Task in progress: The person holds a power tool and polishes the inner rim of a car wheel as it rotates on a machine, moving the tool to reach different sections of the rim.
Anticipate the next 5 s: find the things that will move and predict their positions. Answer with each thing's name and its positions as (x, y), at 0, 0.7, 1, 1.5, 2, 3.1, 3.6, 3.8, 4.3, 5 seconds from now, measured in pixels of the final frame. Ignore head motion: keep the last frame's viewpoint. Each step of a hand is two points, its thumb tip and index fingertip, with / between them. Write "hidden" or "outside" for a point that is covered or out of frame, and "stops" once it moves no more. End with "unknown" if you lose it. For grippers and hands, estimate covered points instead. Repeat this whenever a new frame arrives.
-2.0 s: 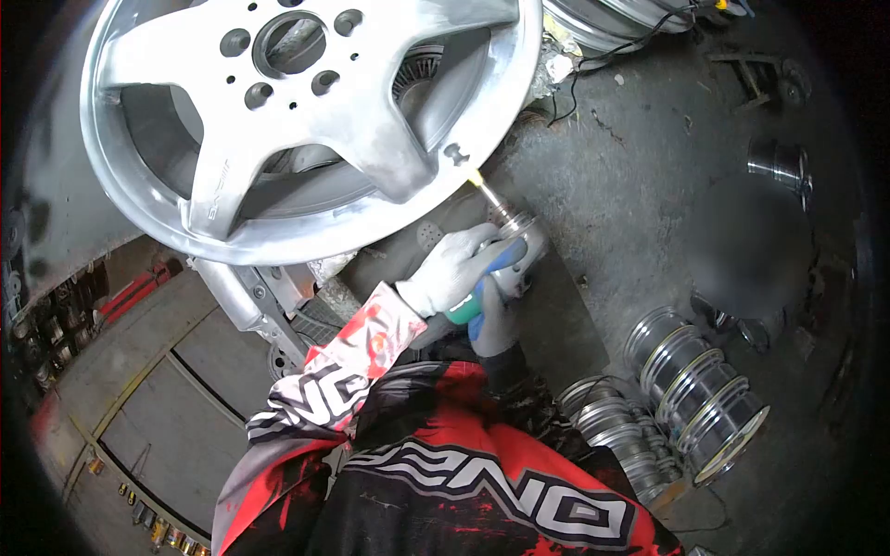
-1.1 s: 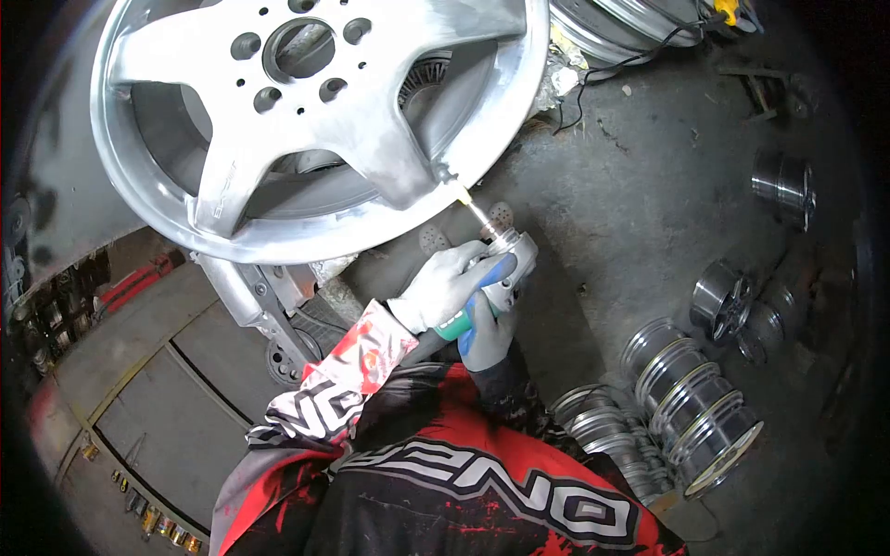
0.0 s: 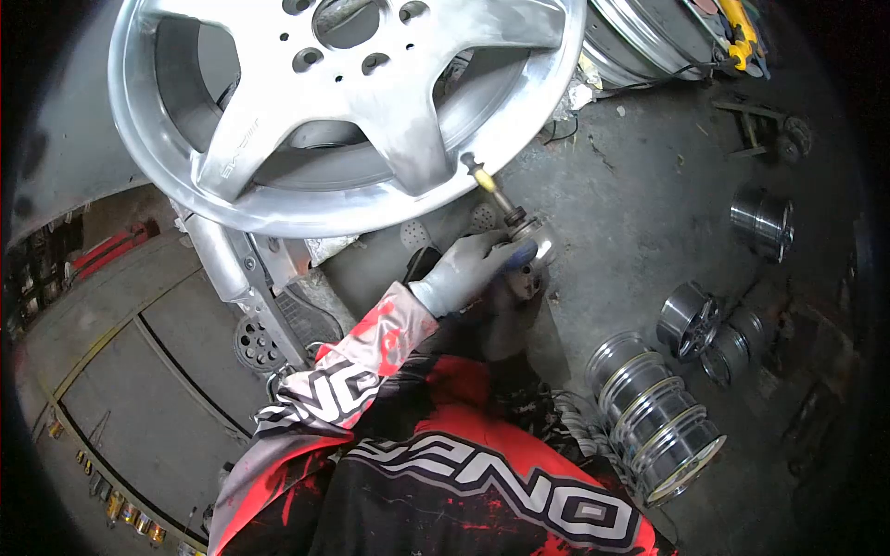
green angle grinder with polishing bit: (510, 264) (493, 290) (486, 295) (498, 287) (510, 269) (540, 252) (553, 242) (552, 236) (517, 259) (523, 230)
left hand: (519, 244)/(512, 245) (496, 281)/(503, 267) (484, 294)/(501, 270) (494, 282)/(512, 258) (503, 260)/(519, 238) (545, 254)/(546, 231) (548, 238)/(549, 221) (538, 226)/(548, 208) (438, 233)/(500, 216) (466, 197)/(501, 197)
right hand: (473, 287)/(512, 251) (471, 300)/(516, 268) (465, 309)/(502, 273) (476, 300)/(513, 260) (492, 280)/(526, 241) (520, 276)/(566, 228) (529, 269)/(577, 218) (522, 268)/(572, 206) (513, 287)/(541, 212) (528, 258)/(544, 182)

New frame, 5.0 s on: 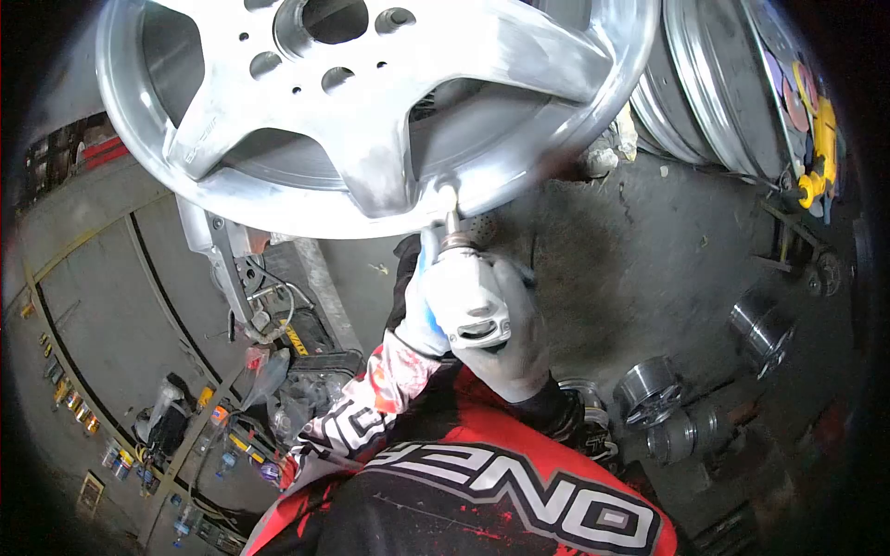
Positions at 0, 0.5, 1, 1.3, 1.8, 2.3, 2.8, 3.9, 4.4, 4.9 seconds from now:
green angle grinder with polishing bit: (464, 296) (466, 294) (476, 287) (469, 293) (482, 276) (527, 274) (554, 268) (609, 231) (601, 232) (593, 227)
left hand: (422, 237)/(462, 247) (411, 230)/(458, 235) (419, 224)/(462, 234) (417, 229)/(458, 245) (435, 220)/(473, 228) (463, 219)/(505, 223) (487, 213)/(526, 217) (537, 160)/(585, 161) (540, 170)/(582, 167) (536, 159)/(584, 156)
right hand: (458, 325)/(499, 261) (458, 319)/(480, 255) (468, 314)/(492, 254) (467, 321)/(492, 255) (474, 317)/(510, 243) (492, 310)/(529, 258) (507, 311)/(579, 250) (553, 272)/(650, 209) (549, 280)/(640, 201) (543, 274)/(634, 194)

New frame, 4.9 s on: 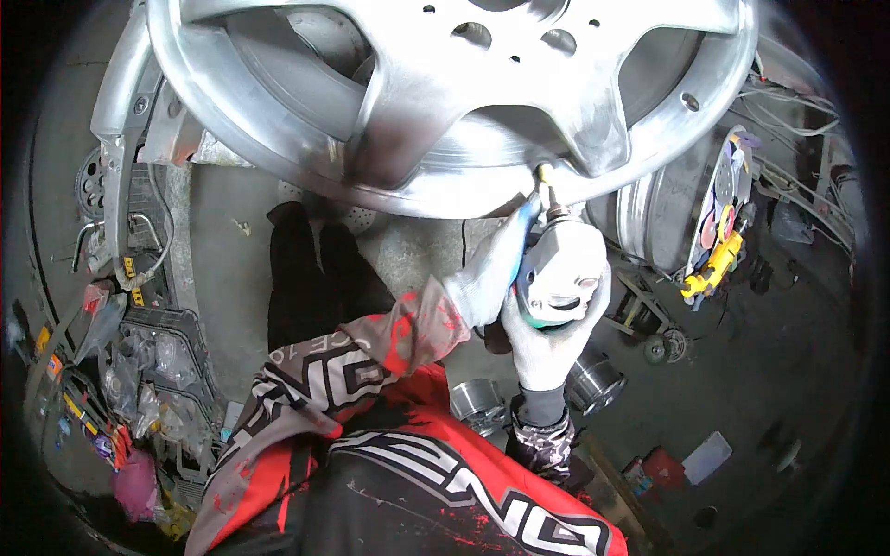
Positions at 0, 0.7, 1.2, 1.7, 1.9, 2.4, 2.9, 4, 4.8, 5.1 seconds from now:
green angle grinder with polishing bit: (560, 268) (562, 269) (562, 269) (516, 278) (546, 276) (509, 282) (502, 279) (500, 281) (482, 282) (547, 279)
left hand: (536, 198)/(566, 212) (531, 201)/(561, 212) (529, 200)/(556, 212) (480, 213)/(509, 215) (507, 212)/(533, 218) (471, 214)/(502, 230) (463, 213)/(492, 228) (471, 216)/(506, 230) (452, 216)/(480, 231) (529, 215)/(550, 233)
right hand: (505, 292)/(601, 257) (502, 291)/(598, 259) (504, 290)/(596, 261) (464, 305)/(555, 262) (487, 297)/(578, 267) (450, 305)/(543, 266) (448, 301)/(538, 268) (454, 304)/(540, 265) (436, 309)/(513, 266) (492, 293)/(579, 273)

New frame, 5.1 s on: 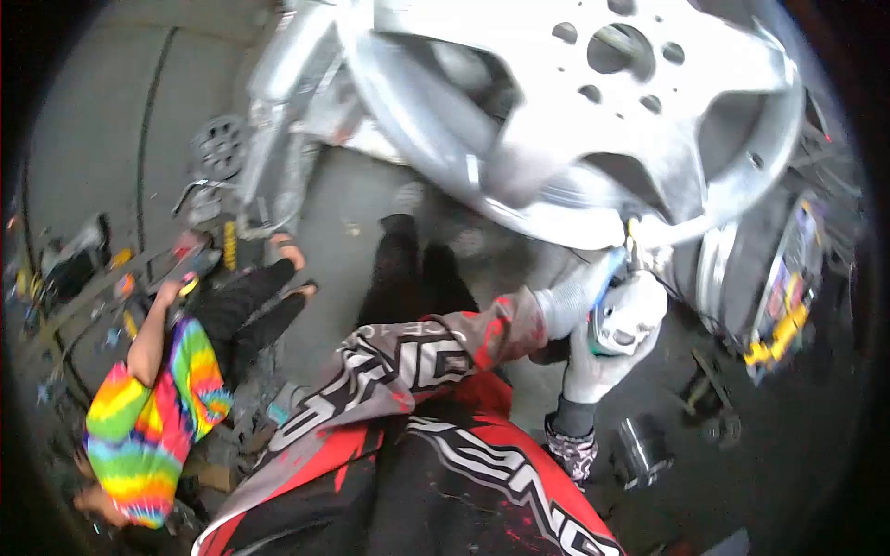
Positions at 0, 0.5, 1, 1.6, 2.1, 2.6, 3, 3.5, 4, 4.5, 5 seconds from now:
green angle grinder with polishing bit: (626, 310) (620, 312) (567, 308) (560, 303) (621, 313) (597, 340) (592, 456) (457, 467) (426, 454) (584, 367) (622, 305)
left hand: (618, 250)/(634, 270) (610, 254)/(628, 271) (547, 248)/(568, 277) (545, 249)/(559, 264) (615, 256)/(628, 271) (590, 281)/(604, 300) (516, 475)/(540, 416) (387, 477)/(397, 430) (360, 441)/(357, 409) (405, 369)/(391, 331) (365, 355)/(349, 322)
right hand: (577, 315)/(653, 310) (575, 319)/(647, 308) (524, 327)/(595, 303) (517, 319)/(587, 295) (575, 314)/(642, 307) (558, 346)/(628, 334) (628, 475)/(642, 429) (508, 482)/(509, 440) (460, 463)/(455, 410) (586, 355)/(613, 316) (658, 291)/(653, 246)

